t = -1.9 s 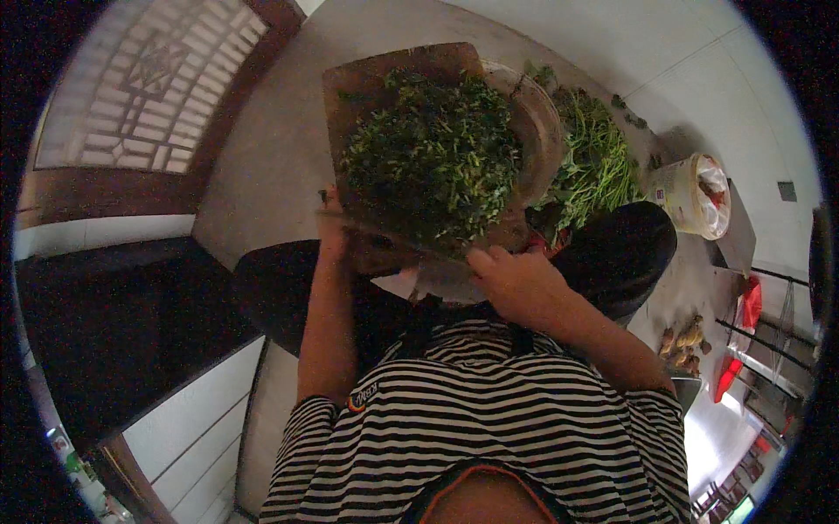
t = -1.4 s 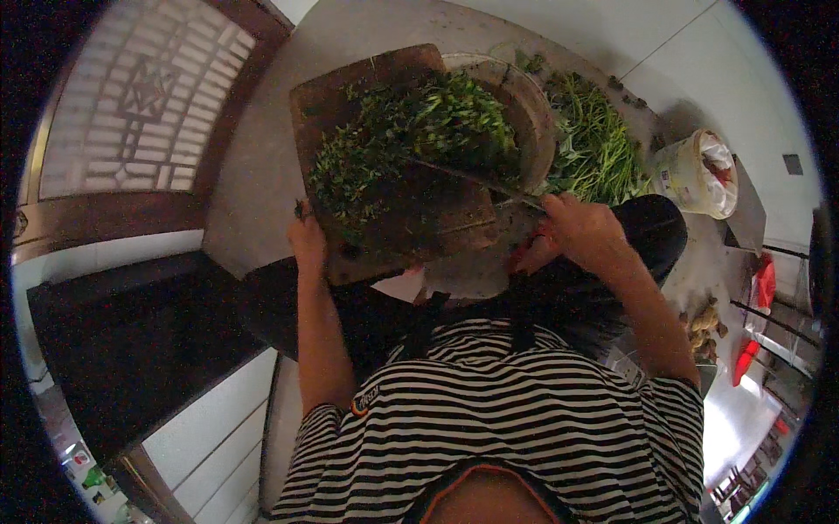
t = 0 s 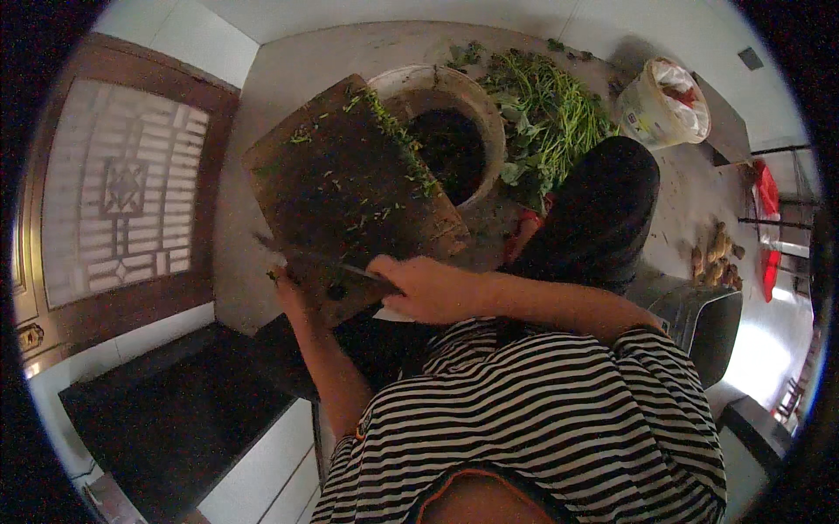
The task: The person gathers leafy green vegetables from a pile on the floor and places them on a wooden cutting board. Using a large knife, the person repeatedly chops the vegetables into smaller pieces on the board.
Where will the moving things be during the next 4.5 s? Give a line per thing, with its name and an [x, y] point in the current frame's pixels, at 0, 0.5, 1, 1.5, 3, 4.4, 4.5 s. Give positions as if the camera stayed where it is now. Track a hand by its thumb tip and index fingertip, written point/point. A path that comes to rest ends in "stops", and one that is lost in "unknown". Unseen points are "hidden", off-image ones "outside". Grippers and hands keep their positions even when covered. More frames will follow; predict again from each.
large steel cleaver: [325, 261] [398, 157] [391, 108] [406, 153] [471, 182] stops
wooden cutting board: [351, 199] [339, 203] [347, 202] [375, 176] [445, 131] stops
large bunch of leafy green stems: hidden hidden hidden hidden [573, 162] [592, 195] [595, 201]
left hand: [272, 267]/[300, 258] [275, 265]/[299, 266] [281, 264]/[301, 261] [327, 230]/[319, 245] [449, 127]/[418, 104] stops
right hand: [392, 297]/[378, 269] [421, 233]/[418, 199] [406, 165]/[417, 142] [448, 208]/[442, 178] [563, 135]/[573, 148] [597, 185]/[611, 191] [601, 188]/[616, 201]

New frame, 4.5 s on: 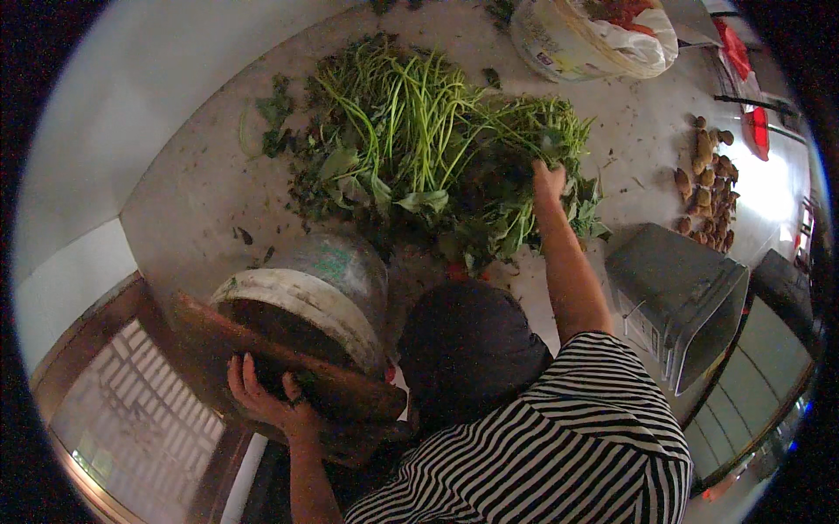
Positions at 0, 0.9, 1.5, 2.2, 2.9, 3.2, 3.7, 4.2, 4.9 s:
wooden cutting board: [288, 377] [285, 380] [283, 380] [284, 381] [283, 377] [290, 380] [284, 370] [284, 365] [283, 358]
large bunch of leafy green stems: [531, 177] [541, 165] [543, 162] [544, 160] [552, 173] [565, 182] [707, 237] outside [285, 444]
left hand: [285, 373]/[246, 356] [287, 374]/[247, 359] [285, 378]/[244, 362] [288, 382]/[247, 365] [285, 373]/[245, 359] [284, 367]/[247, 354] [264, 358]/[216, 337] outside [281, 427]/[243, 420]
right hand: [533, 159]/[559, 161] [502, 154]/[543, 141] [500, 148]/[541, 141] [498, 139]/[545, 136] [538, 168]/[552, 157] [553, 182]/[577, 167] [719, 226]/[745, 192] outside [314, 435]/[305, 427]

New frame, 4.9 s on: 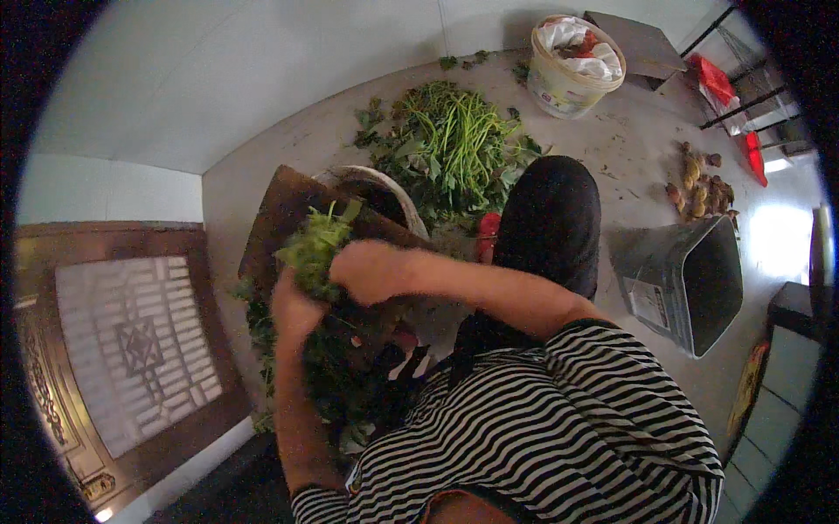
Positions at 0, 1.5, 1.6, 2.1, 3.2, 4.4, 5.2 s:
large steel cleaver: [370, 278] [370, 278] [370, 278] [370, 278] [370, 278] [300, 131] [256, 175]
large bunch of leafy green stems: [315, 301] [330, 279] [329, 284] [324, 282] [320, 298] [300, 308] [305, 293]
small bunch of leafy green stems: hidden [499, 126] [495, 101] [505, 65] hidden hidden hidden
left hand: [316, 295]/[289, 267] [340, 286]/[314, 256] [340, 285]/[310, 252] [340, 282]/[307, 246] [352, 277]/[300, 248] [301, 283]/[281, 254] [307, 267]/[289, 247]
right hand: [351, 284]/[344, 280] [482, 107]/[494, 111] [480, 91]/[496, 86] [483, 39]/[489, 41] [323, 339]/[324, 310] [374, 188]/[364, 149] [294, 218]/[289, 196]

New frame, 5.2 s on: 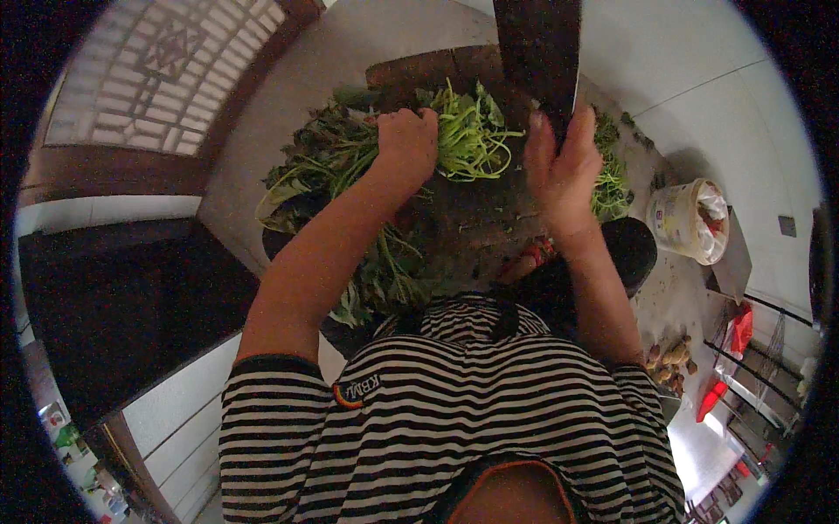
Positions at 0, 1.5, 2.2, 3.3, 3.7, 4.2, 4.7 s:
large steel cleaver: [541, 55] [498, 58] [532, 78] [459, 63] [483, 67] [525, 85] [447, 104]
left hand: [421, 145]/[422, 113] [426, 152]/[426, 138] [433, 166]/[427, 138] [429, 162]/[425, 135] stops
right hand: [524, 121]/[541, 102] [494, 124]/[508, 107] [524, 157]/[542, 140] [484, 129]/[502, 121] [493, 133]/[507, 123] [503, 166]/[520, 154] [479, 163]/[491, 151]

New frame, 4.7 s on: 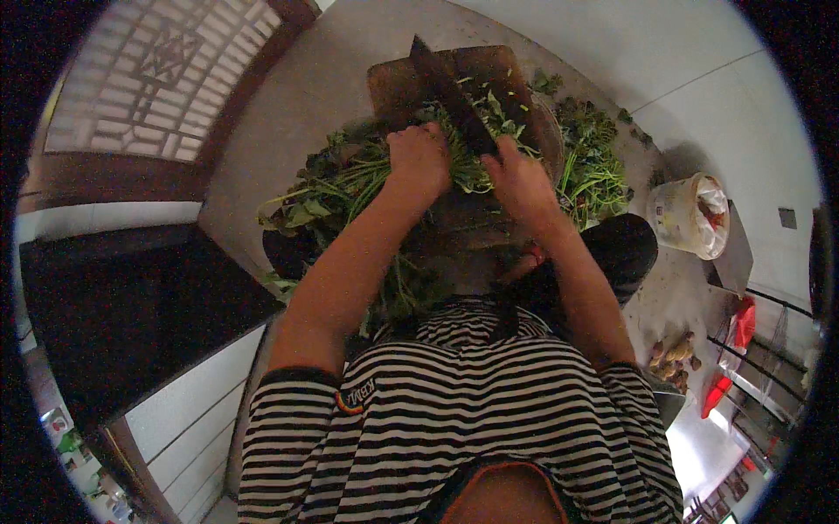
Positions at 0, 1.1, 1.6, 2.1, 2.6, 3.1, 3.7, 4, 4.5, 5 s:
large steel cleaver: [454, 100] [481, 115] [524, 82] [510, 68] [453, 99] [540, 147] [518, 138] [505, 95] [507, 98] [525, 82]
large bunch of leafy green stems: [400, 170] [402, 165] [404, 166] [408, 158] [406, 167] [397, 174] [411, 195] [414, 190] [411, 160] [414, 166]
left hand: [437, 164]/[427, 130] [443, 160]/[430, 131] [444, 158]/[430, 130] [443, 155]/[433, 128] [439, 159]/[442, 131] [438, 164]/[437, 121] [463, 186]/[484, 154] [464, 192]/[481, 151] [448, 150]/[439, 99] [449, 149]/[445, 123]
right hand: [489, 159]/[501, 146] [507, 181]/[516, 170] [521, 153]/[537, 145] [509, 146]/[526, 134] [484, 149]/[499, 139] [544, 211]/[559, 198] [543, 191]/[550, 178] [539, 156]/[549, 145] [551, 164]/[560, 150] [536, 148]/[550, 142]

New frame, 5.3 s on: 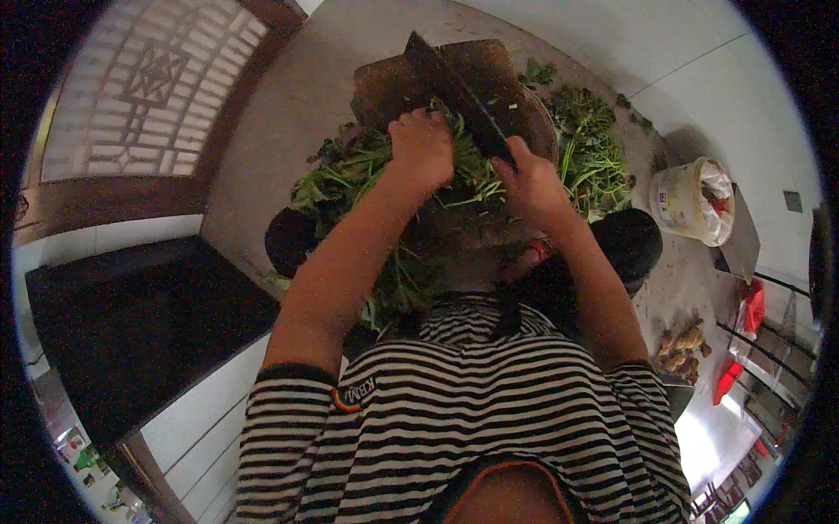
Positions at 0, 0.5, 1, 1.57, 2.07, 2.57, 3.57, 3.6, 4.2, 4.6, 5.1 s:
large steel cleaver: [458, 97] [479, 73] [528, 53] [479, 82] [588, 74] [469, 97] [460, 97] [465, 93] [603, 78] [516, 65] [561, 177]
large bunch of leafy green stems: [400, 170] [400, 172] [403, 162] [396, 169] [395, 166] [390, 197] [388, 173] [386, 172] [393, 165] stops
left hand: [438, 151]/[430, 125] [438, 150]/[431, 127] [438, 146]/[432, 121] [439, 150]/[426, 118] [439, 150]/[425, 115] [468, 199]/[459, 133] [439, 146]/[419, 103] [440, 146]/[420, 104] [436, 138]/[420, 101] [434, 136]/[421, 101] [441, 140]/[419, 96]
right hand: [507, 152]/[517, 139] [510, 148]/[521, 134] [519, 107]/[535, 99] [511, 165]/[525, 151] [562, 127]/[585, 120] [488, 170]/[502, 160] [484, 168]/[494, 153] [490, 163]/[501, 150] [525, 146]/[549, 131] [501, 128]/[526, 111] [560, 246]/[563, 237]

